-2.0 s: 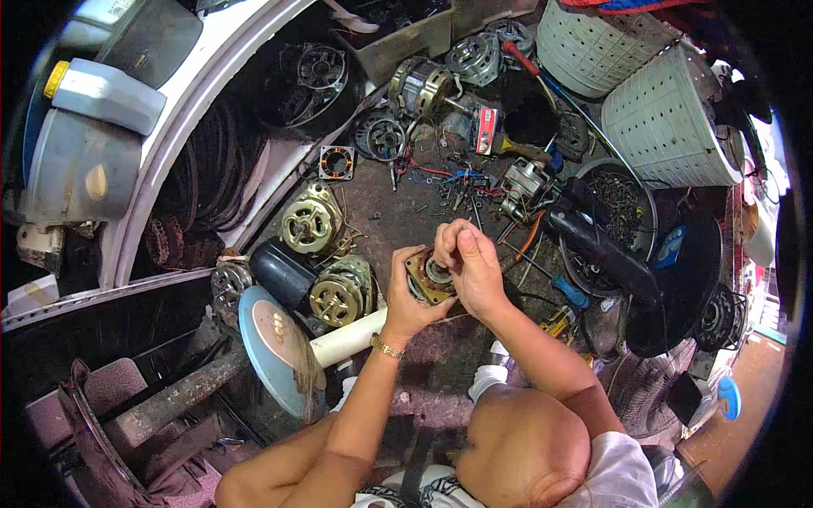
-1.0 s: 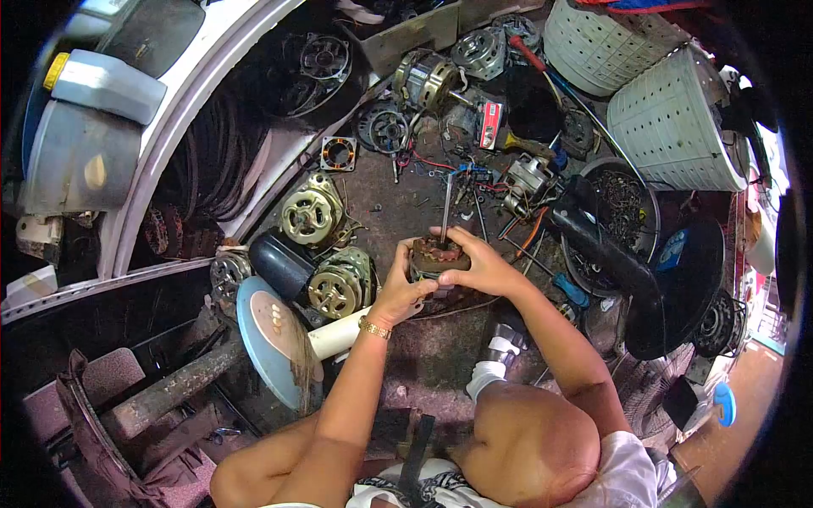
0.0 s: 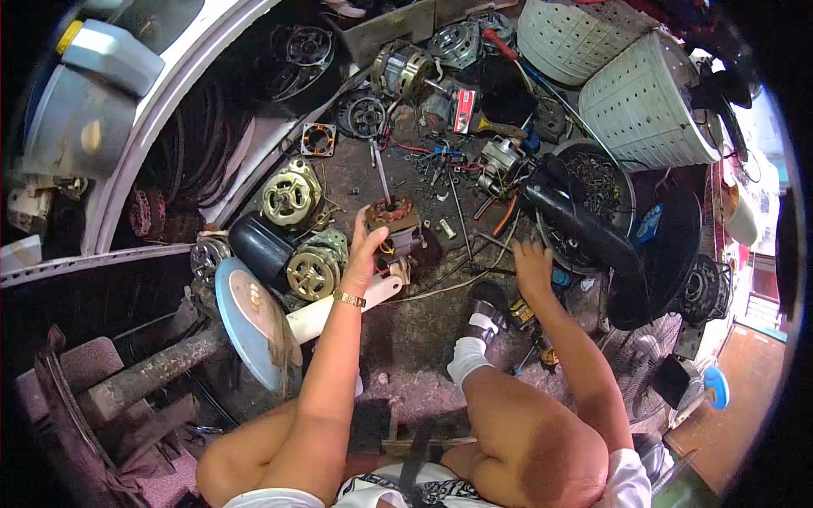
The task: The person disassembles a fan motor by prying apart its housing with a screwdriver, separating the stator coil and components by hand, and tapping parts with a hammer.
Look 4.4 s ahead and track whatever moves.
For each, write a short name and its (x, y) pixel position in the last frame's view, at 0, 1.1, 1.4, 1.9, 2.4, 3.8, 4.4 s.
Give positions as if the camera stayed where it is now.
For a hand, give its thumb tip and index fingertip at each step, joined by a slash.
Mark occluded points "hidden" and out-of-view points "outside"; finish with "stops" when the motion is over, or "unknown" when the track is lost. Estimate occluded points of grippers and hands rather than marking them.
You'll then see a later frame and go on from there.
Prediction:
square stator with copper coil: (391, 220) (394, 221) (387, 209) (371, 217) (378, 225) (436, 235) (452, 238)
rotor with steel shaft: (386, 190) (397, 193) (384, 181) (362, 190) (372, 198) (453, 214) (468, 216)
round metal motor end housing: (403, 241) (399, 247) (394, 234) (380, 243) (383, 252) (423, 258) (439, 261)
blue-handled screwdriver: (544, 267) (495, 247) (483, 248) (482, 250) (486, 236) (533, 267) (533, 267)
left hand: (383, 227)/(380, 205) (403, 240)/(381, 207) (390, 221)/(369, 199) (339, 216)/(366, 205) (337, 220)/(376, 210) (429, 257)/(427, 211) (440, 275)/(431, 226)
right hand: (521, 259)/(516, 240) (491, 254)/(472, 240) (480, 254)/(463, 234) (486, 260)/(478, 251) (478, 242)/(469, 231) (435, 272)/(440, 221) (457, 261)/(456, 226)

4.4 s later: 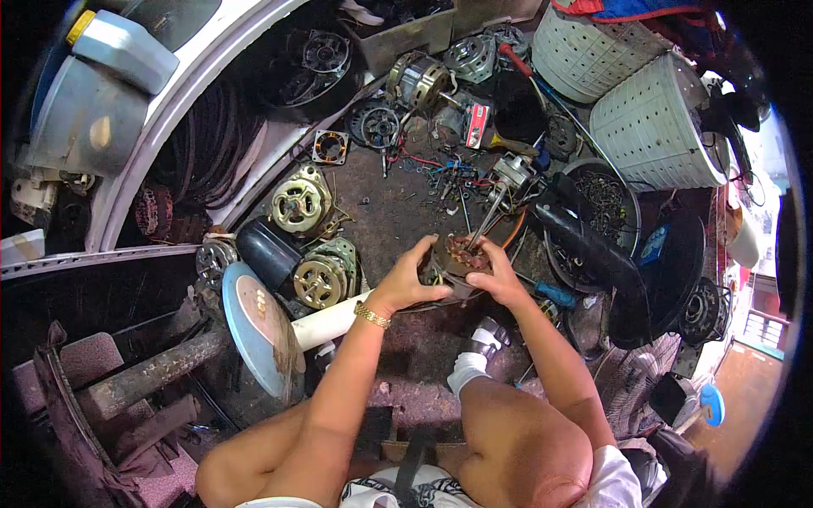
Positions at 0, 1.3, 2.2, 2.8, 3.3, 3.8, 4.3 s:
square stator with copper coil: (462, 255) (464, 242) (465, 215) (464, 197) (465, 197) (463, 212) (448, 221)
rotor with steel shaft: (479, 234) (481, 228) (477, 209) (448, 235) (449, 239) (440, 248) (428, 260)
round metal motor end housing: (448, 277) (445, 260) (449, 250) (439, 245) (441, 250) (427, 257) (429, 255)
left hand: (449, 291)/(441, 242) (462, 275)/(431, 231) (461, 266)/(419, 230) (448, 265)/(413, 233) (442, 271)/(417, 241) (418, 260)/(418, 229) (395, 268)/(400, 247)
right hand: (466, 278)/(466, 243) (445, 257)/(471, 218) (450, 225)/(491, 182) (447, 210)/(496, 166) (450, 212)/(494, 169) (445, 230)/(488, 178) (432, 244)/(473, 184)

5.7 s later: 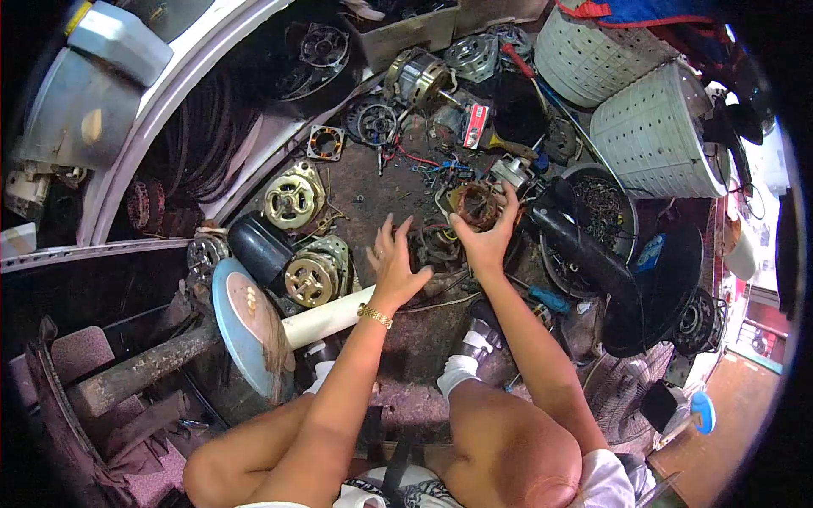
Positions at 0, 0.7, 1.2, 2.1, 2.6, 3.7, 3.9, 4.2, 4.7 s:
square stator with copper coil: (476, 206) (418, 211) (350, 216) (381, 197) stops
rotor with steel shaft: (447, 237) hidden hidden (430, 234) (433, 221) (421, 237) stops
round metal motor end housing: (438, 248) hidden hidden (430, 254) (425, 244) (426, 236) (420, 230) (428, 230) (416, 236)
left hand: (427, 265)/(403, 220) (420, 246)/(391, 199) (340, 209)/(348, 200) (434, 270)/(398, 234) (435, 260)/(408, 226) (433, 257)/(401, 218) (428, 258)/(403, 219) (432, 262)/(412, 219) (431, 266)/(409, 224)
right hand: (455, 218)/(504, 183) (413, 232)/(430, 185) (390, 219)/(399, 179) (434, 270)/(431, 250) (418, 237)/(440, 220) (446, 214)/(451, 193) (417, 237)/(420, 226) (421, 246)/(418, 235) (430, 263)/(417, 233)

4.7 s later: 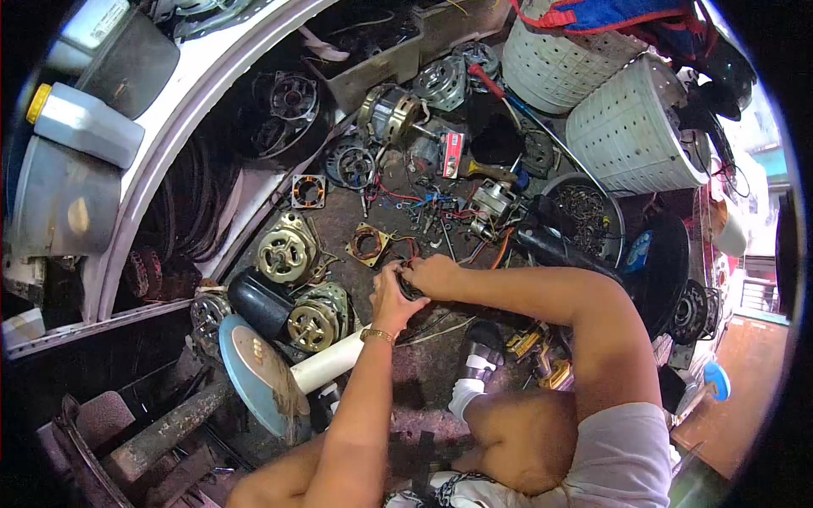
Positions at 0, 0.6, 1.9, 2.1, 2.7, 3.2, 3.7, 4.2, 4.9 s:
rotor with steel shaft: (412, 276) (417, 284) (430, 276) (431, 276) (436, 270) stops
small black hand tool: hidden hidden (411, 26) (425, 75) (466, 289) (441, 295) (434, 291) stops
right hand: (425, 297)/(409, 270) (425, 296)/(422, 276) (410, 43)/(406, 22) (415, 28)/(416, 6) (464, 303)/(474, 286) (444, 312)/(458, 295) (440, 308)/(451, 290) stops

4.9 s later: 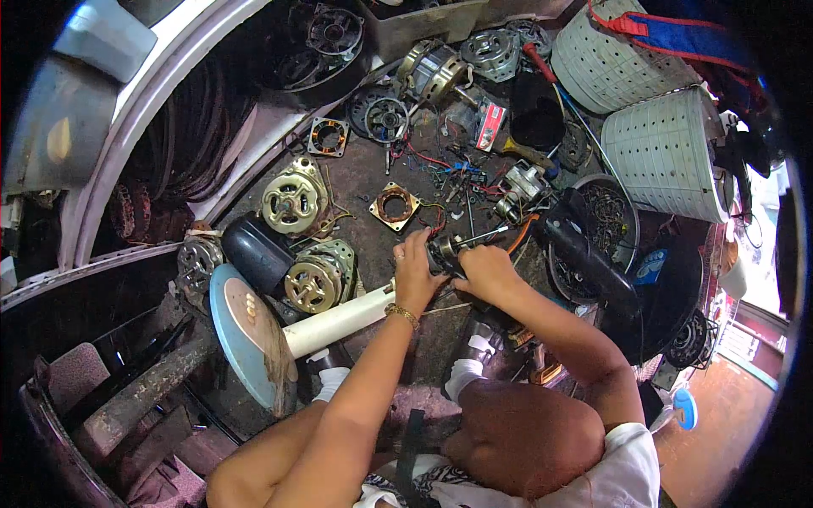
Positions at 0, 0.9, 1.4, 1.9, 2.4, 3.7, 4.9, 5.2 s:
square stator with copper coil: (395, 206) (395, 206) (395, 206) (395, 206) (395, 206) (395, 206) (403, 208) (371, 202)
rotor with steel shaft: (459, 244) (461, 245) (446, 247) (444, 258) (447, 259) (518, 296) (504, 240) (507, 247)
small black hand tool: (455, 263) outside hidden hidden hidden hidden hidden hidden
left hand: (445, 276)/(427, 230) (447, 275)/(428, 226) (440, 277)/(428, 225) (441, 282)/(438, 232) (441, 286)/(439, 236) (440, 238)/(442, 234) (390, 203)/(380, 188) (362, 203)/(353, 194)
right hand: (458, 285)/(469, 269) outside (464, 259)/(454, 237) (439, 268)/(443, 242) (442, 274)/(446, 243) (506, 301)/(510, 300) (497, 247)/(507, 227) (503, 253)/(518, 230)

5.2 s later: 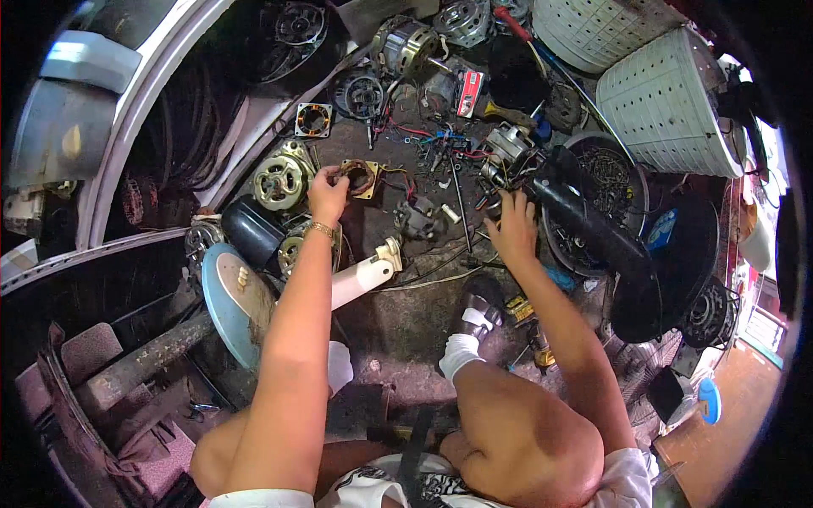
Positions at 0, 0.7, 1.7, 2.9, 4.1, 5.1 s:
round metal motor end housing: (418, 220) (401, 220) (416, 212) (426, 205) stops
blue-handled screwdriver: (554, 274) (554, 274) (554, 274) (486, 247) (479, 251) (485, 239)
left hand: (347, 178)/(339, 171) (400, 232)/(388, 217) (432, 244)/(399, 185) (440, 236)/(415, 186) (443, 238)/(418, 189) (429, 238)/(407, 189)
right hand: (491, 220)/(504, 194) (418, 207)/(426, 194) (438, 247)/(430, 219) (506, 267)/(497, 241) (495, 265)/(490, 246) (492, 267)/(493, 232)

